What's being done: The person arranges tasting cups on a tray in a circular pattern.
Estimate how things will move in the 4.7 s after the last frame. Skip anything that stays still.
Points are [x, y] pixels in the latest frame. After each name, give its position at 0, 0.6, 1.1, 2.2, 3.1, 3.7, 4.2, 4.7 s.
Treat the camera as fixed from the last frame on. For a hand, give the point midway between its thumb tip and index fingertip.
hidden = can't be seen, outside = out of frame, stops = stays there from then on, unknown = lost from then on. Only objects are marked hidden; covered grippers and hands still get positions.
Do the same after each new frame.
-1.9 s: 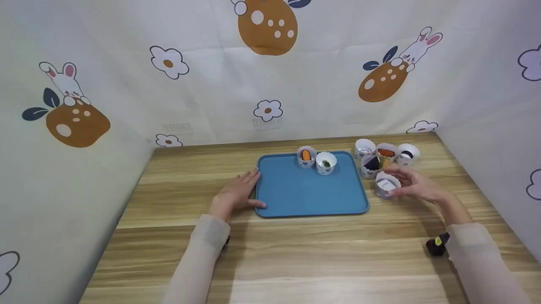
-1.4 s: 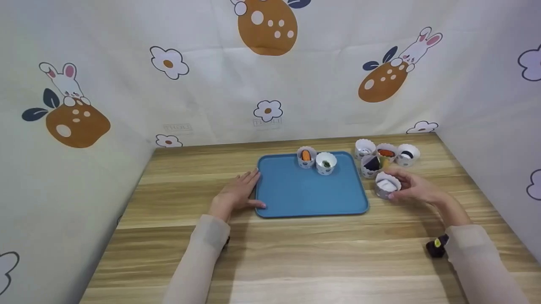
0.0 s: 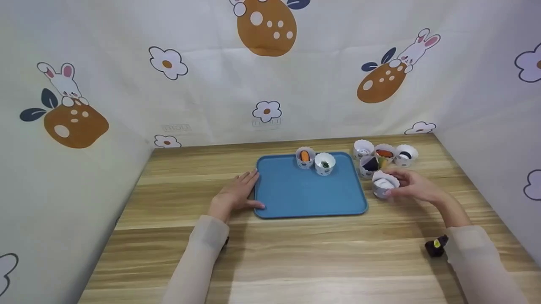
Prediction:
paper cup with white sushi: [385, 185] [375, 183] [364, 181] [343, 179] [335, 180] stops
right hand: [381, 185] [370, 183] [360, 183] [339, 180] [331, 181] stops

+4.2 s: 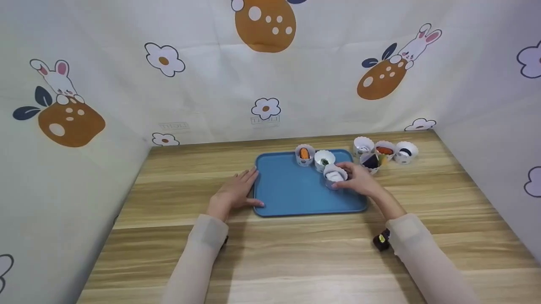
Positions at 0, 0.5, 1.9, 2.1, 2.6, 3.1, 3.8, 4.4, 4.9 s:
right hand: [331, 178] [330, 178] [341, 169] [345, 166] [355, 159] [367, 153] [376, 154] [381, 156] [376, 162]

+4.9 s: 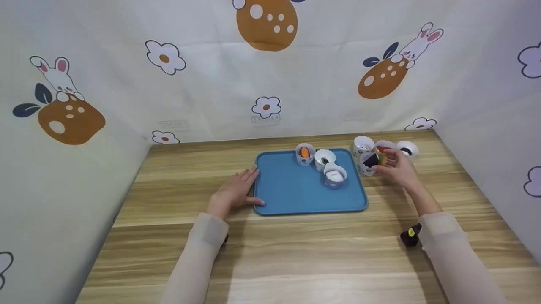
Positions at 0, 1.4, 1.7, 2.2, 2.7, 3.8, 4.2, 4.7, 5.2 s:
paper cup with seaweed hand roll: [369, 163] [368, 163] [370, 163] [372, 163] [372, 164] [365, 168] [356, 172] [344, 179] [333, 186]
right hand: [376, 161] [373, 165] [372, 164] [373, 165] [373, 165] [366, 169] [357, 173] [345, 180] [335, 187]

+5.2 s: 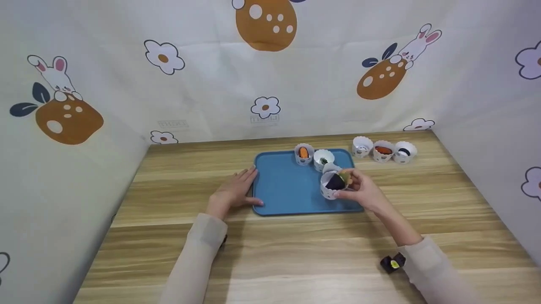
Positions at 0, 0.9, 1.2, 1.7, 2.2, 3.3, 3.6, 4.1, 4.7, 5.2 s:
paper cup with seaweed hand roll: [332, 186] [327, 196] stops
right hand: [334, 187] [328, 197] [328, 199] [330, 200] [336, 195] [358, 171] [369, 162] [382, 154] [396, 146] [406, 143]

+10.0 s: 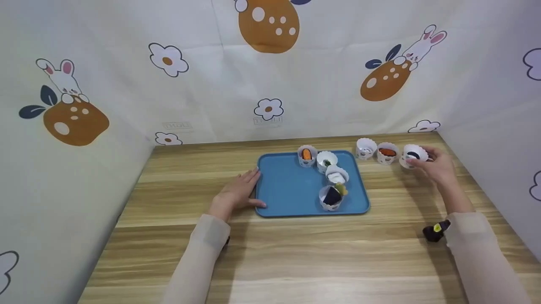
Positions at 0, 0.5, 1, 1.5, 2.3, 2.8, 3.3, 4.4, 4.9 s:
paper cup with black-banded sushi: [413, 156] [407, 156] [397, 154] [391, 155] [379, 157] [369, 158] [355, 159] [320, 171] [308, 179]
right hand: [410, 156] [405, 155] [395, 153] [389, 154] [377, 156] [366, 157] [353, 157] [315, 170] [300, 179]

